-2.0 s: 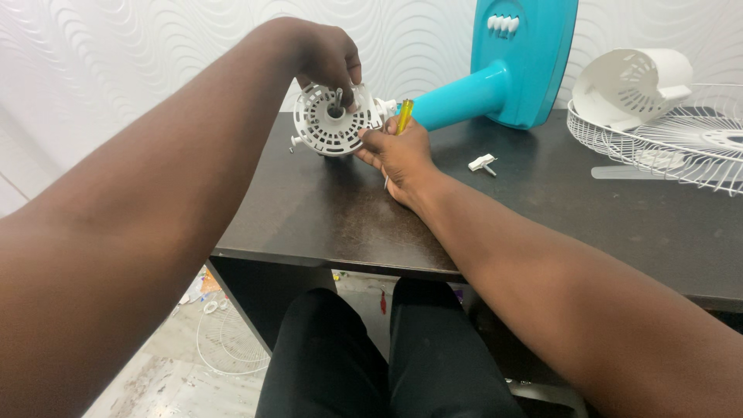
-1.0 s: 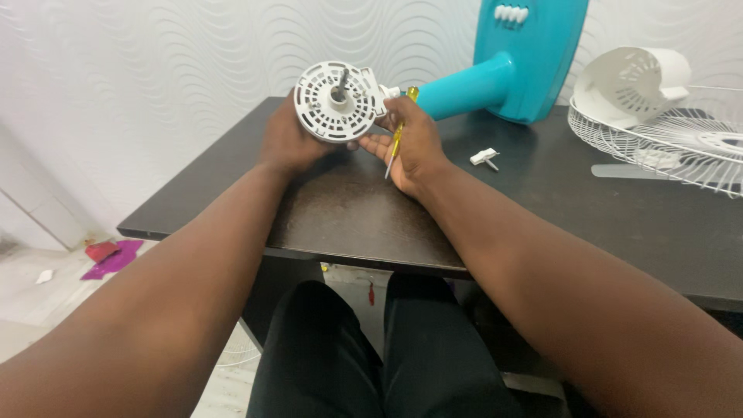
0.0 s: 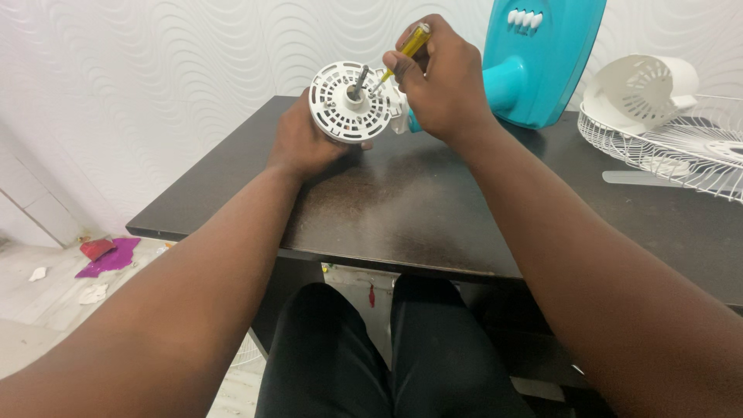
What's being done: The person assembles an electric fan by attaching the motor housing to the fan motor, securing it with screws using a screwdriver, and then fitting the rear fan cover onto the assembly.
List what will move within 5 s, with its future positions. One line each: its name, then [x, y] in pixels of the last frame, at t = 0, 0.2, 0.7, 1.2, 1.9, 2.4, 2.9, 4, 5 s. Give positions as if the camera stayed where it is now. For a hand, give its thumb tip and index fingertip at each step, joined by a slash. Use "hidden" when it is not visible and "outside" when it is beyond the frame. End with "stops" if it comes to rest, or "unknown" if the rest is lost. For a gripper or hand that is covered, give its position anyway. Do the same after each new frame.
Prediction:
teal table fan body with motor: [497, 87] [496, 87] [501, 87] [500, 81] [506, 78] [448, 108] [447, 108] [435, 116] [442, 110]
yellow screwdriver: [404, 53] [398, 52] [398, 52] [385, 55] [390, 59] [388, 63] [386, 58] [382, 43] [387, 58]
right hand: [386, 54]/[404, 45] [381, 58]/[400, 34] [385, 57]/[396, 28] [384, 62]/[377, 31] [389, 20]/[394, 15] [381, 39]/[415, 45] [378, 27]/[392, 34] [369, 55]/[376, 28] [392, 20]/[397, 30]

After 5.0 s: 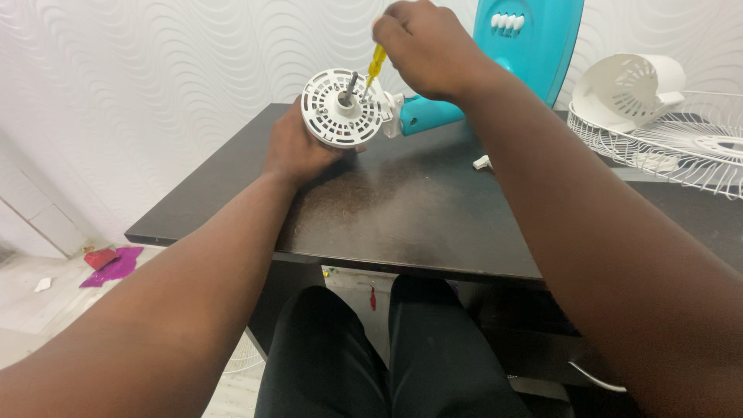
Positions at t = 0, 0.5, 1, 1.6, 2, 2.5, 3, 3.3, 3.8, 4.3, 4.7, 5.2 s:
teal table fan body with motor: [432, 113] [431, 115] [431, 115] [429, 117] [445, 103] [444, 103] [446, 101] [443, 101] [442, 103] [428, 97] [511, 48] [457, 75]
yellow screwdriver: [376, 63] [375, 69] [376, 64] [383, 73] [405, 153] [410, 173] [408, 204] stops
white plastic motor cover: [627, 92] [627, 92] [627, 92] [627, 92] [627, 92] [627, 92] [627, 92] [610, 100] [629, 73] [547, 67] [423, 121] [346, 140]
left hand: [365, 145]/[327, 99] [364, 145]/[327, 96] [365, 145]/[329, 99] [362, 146]/[326, 97] [361, 143]/[323, 96] [358, 145]/[320, 95] [353, 144]/[318, 95] [353, 145]/[318, 96] [355, 143]/[318, 93] [356, 119]/[322, 85] [361, 63]/[336, 58] [370, 37]/[338, 62]
right hand: [379, 25]/[386, 35] [363, 33]/[383, 55] [377, 39]/[385, 39] [370, 36]/[417, 64] [414, 169]/[440, 178] [420, 179]/[446, 178] [564, 67]/[602, 49] [585, 85]/[620, 68] [624, 65]/[673, 47] outside [422, 149]/[426, 62] [381, 96]/[380, 112]

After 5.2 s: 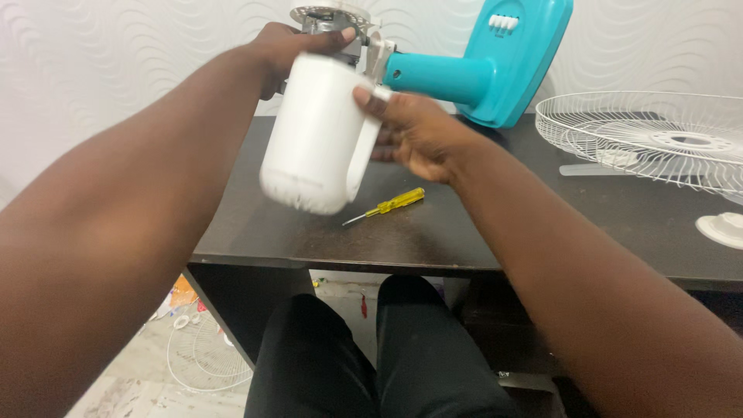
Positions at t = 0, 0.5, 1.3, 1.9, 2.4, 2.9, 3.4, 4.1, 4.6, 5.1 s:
teal table fan body with motor: [432, 77] [434, 74] [437, 78] [475, 77] [469, 74] [450, 95] [449, 93] [463, 83] [456, 88] [449, 93]
white plastic motor cover: [319, 134] [300, 129] [299, 118] [298, 127] [291, 135] [298, 117] stops
left hand: [347, 41]/[317, 67] [355, 25]/[327, 35] [358, 52]/[328, 55] [353, 87]/[333, 67] [348, 112]/[342, 73] [316, 153]/[292, 93] [321, 147]/[282, 93] [318, 140]/[283, 88] [319, 137]/[286, 91] [310, 130]/[285, 92]
right hand: [357, 96]/[359, 113] [332, 97]/[339, 115] [349, 95]/[372, 73] [364, 92]/[379, 28] [358, 117]/[365, 49] [331, 108]/[350, 52] [319, 112]/[335, 50] [326, 117]/[332, 59] [309, 107]/[322, 47] [311, 107]/[320, 39]

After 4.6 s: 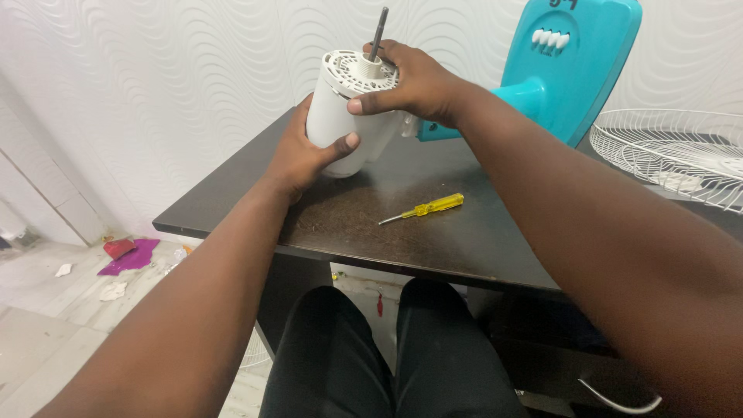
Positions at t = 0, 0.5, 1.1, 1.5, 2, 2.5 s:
teal table fan body with motor: [509, 100] [500, 106] [502, 109] [499, 117] [504, 126] [508, 120]
white plastic motor cover: [352, 121] [352, 123] [352, 122] [343, 122] [346, 129] [348, 139]
left hand: [361, 141]/[331, 92] [353, 133]/[330, 93] [361, 162]/[327, 116] [351, 170]/[345, 124] [359, 174]/[319, 100] [360, 190]/[324, 102]
right hand: [356, 111]/[370, 50] [357, 111]/[370, 41] [363, 112]/[384, 55] [389, 165]/[401, 64] [394, 162]/[412, 93] [411, 175]/[417, 126]

